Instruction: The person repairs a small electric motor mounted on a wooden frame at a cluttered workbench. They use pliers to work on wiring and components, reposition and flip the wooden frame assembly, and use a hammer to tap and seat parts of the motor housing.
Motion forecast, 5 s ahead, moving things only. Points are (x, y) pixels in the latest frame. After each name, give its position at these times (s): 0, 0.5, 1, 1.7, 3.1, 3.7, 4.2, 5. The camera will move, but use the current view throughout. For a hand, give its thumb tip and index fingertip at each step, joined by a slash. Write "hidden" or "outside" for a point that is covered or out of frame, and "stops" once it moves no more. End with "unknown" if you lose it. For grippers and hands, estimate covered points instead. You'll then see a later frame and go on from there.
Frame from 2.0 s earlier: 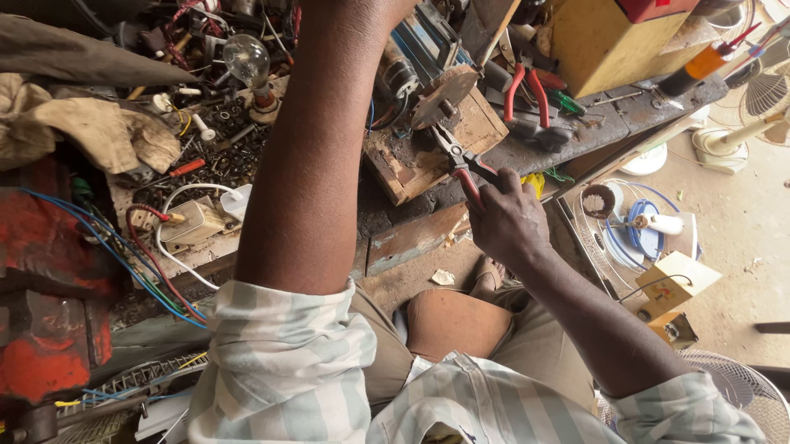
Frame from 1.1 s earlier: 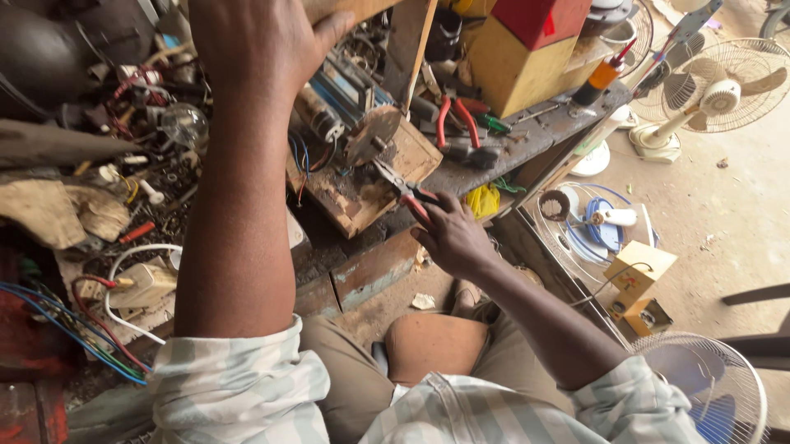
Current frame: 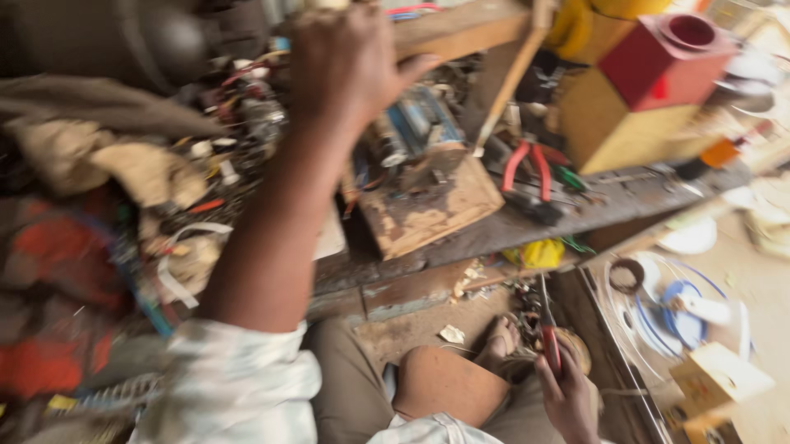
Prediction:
pliers with red and black handles: (548, 328) (559, 174) (509, 180) (547, 153) stops
ball-peen hammer with dark handle: (497, 150) (497, 150) (538, 146) (609, 139) (487, 196) (490, 239) (469, 193) (467, 264)
left hand: (441, 57)/(364, 24) (421, 67)/(353, 9) (433, 69)/(358, 41) (451, 53)/(381, 19) (435, 71)/(367, 22) (432, 67)/(364, 29) (433, 64)/(362, 21) (430, 17)/(383, 16)
right hand: (541, 360)/(545, 343) (556, 207)/(571, 187) (486, 149)/(494, 142) (594, 164)/(593, 140) (486, 197)/(486, 161) (493, 233)/(490, 214) (500, 223)/(493, 194) (505, 256)/(466, 257)

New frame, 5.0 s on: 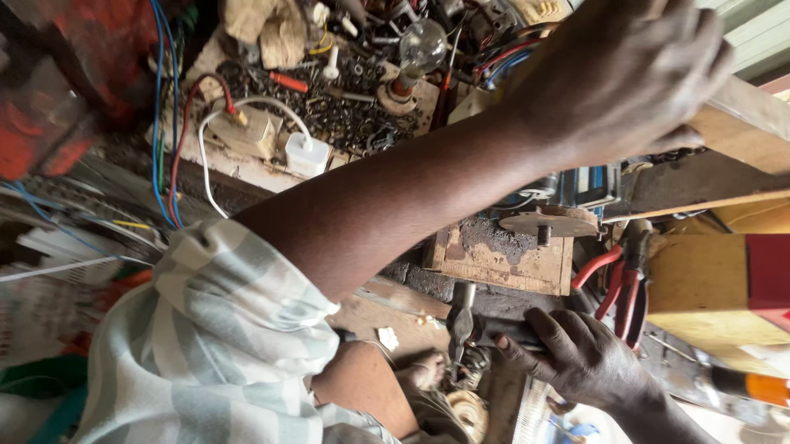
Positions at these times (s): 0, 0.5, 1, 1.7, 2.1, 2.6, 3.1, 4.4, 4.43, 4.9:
ball-peen hammer with dark handle: (496, 332) (536, 271) (487, 331) (495, 370) (491, 363) (592, 319) (584, 269) (575, 264) (572, 263) (553, 292)
left hand: (693, 81)/(646, 38) (705, 47)/(678, 20) (713, 52)/(675, 30) (712, 57)/(669, 37) (685, 73)/(634, 58) (666, 142)/(607, 48) (585, 126)/(569, 29) (575, 119)/(559, 23) (574, 119)/(560, 22) (559, 114)/(549, 18)
right hand: (532, 347)/(501, 326) (563, 285)/(537, 270) (523, 339)/(518, 305) (527, 335)/(522, 304) (515, 387)/(528, 350) (601, 321)/(628, 310) (574, 283)/(612, 266) (544, 303)/(559, 287) (544, 299)/(560, 283) (538, 296)/(564, 282)

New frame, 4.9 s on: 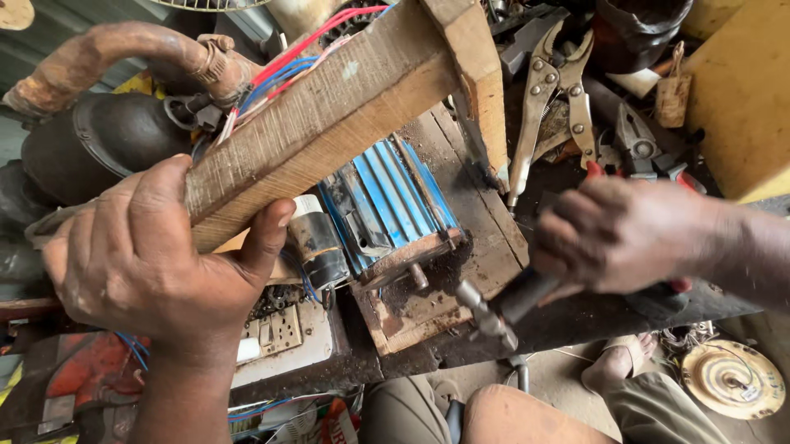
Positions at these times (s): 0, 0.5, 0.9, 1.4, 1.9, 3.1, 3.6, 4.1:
ball-peen hammer with dark handle: (518, 300) (513, 265) (541, 346) (528, 396) (603, 298) (555, 188) stops
left hand: (272, 223)/(178, 193) (289, 208)/(181, 173) (301, 195)/(193, 163) (306, 194)/(197, 158) (312, 181)/(220, 167) (328, 148)/(242, 111) (336, 148)/(255, 112) (343, 137)/(257, 98)
right hand: (557, 279)/(579, 238) (580, 192)/(599, 220) (586, 321)/(600, 264) (510, 344)/(514, 304) (607, 317)/(639, 260) (443, 241)/(461, 237) (440, 251)/(456, 242) (440, 238)/(456, 229)

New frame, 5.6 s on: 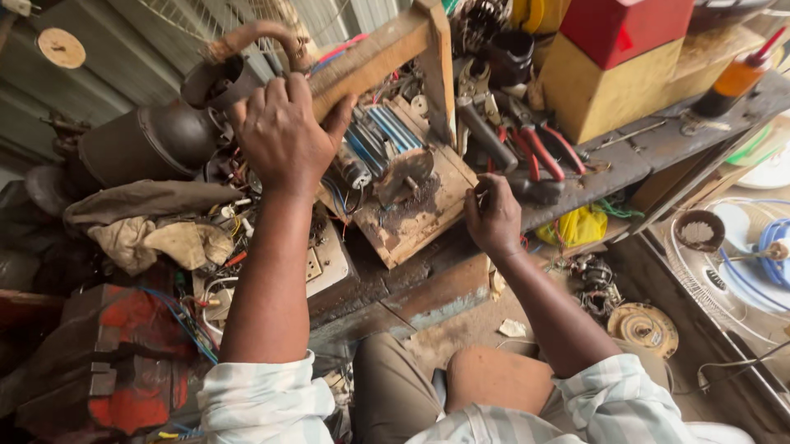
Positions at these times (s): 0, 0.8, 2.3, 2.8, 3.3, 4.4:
left hand: (352, 89)/(297, 96) (354, 92)/(298, 93) (348, 110)/(293, 101) (367, 95)/(311, 70) unknown
right hand: (470, 190)/(480, 179) (467, 192)/(476, 183) (620, 130)/(626, 129) (616, 136)/(629, 132) (494, 165)/(491, 161) (456, 166)/(454, 158)

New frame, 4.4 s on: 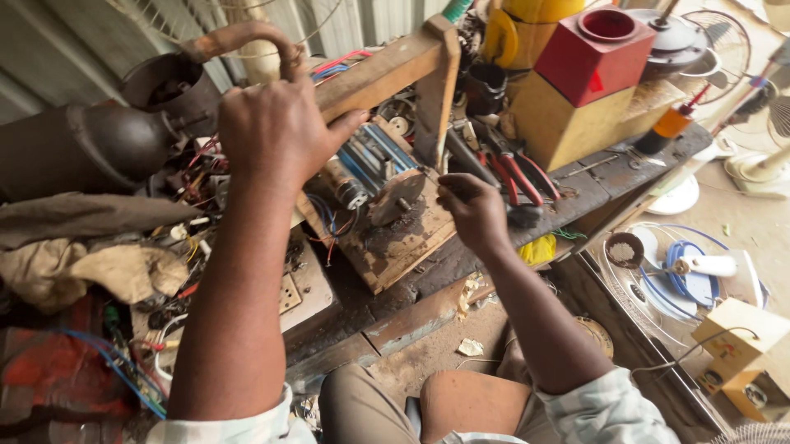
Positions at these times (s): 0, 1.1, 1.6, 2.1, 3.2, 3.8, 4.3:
left hand: (358, 118)/(286, 79) (372, 113)/(303, 108) (372, 112)/(304, 109) (375, 109)/(296, 88) (381, 102)/(312, 83) (378, 102)/(305, 71) (380, 102)/(309, 75)
right hand: (438, 188)/(436, 181) (434, 179)/(438, 172) (432, 178)/(439, 174) (430, 178)/(442, 174) (439, 167)/(445, 185) (441, 167)/(449, 174) (440, 172)/(450, 173)

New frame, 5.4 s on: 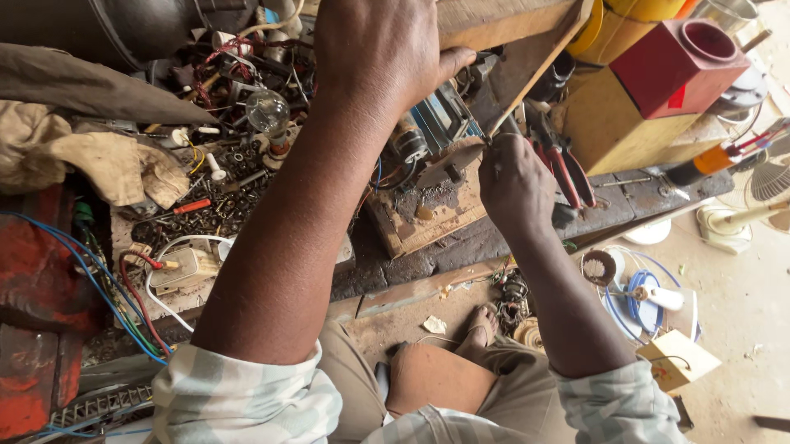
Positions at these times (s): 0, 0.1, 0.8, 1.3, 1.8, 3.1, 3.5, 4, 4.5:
left hand: (466, 51)/outside (465, 49)/outside (463, 49)/outside (463, 50)/outside (464, 50)/outside (463, 58)/(395, 24) (465, 59)/(396, 21) (451, 60)/(376, 6) (435, 59)/(365, 21)
right hand: (488, 152)/(500, 148) (486, 151)/(498, 149) (488, 149)/(495, 151) (491, 155)/(500, 151) (487, 150)/(496, 148) (486, 150)/(494, 149) (485, 150)/(495, 151) (477, 149)/(488, 143) (460, 150)/(477, 141)

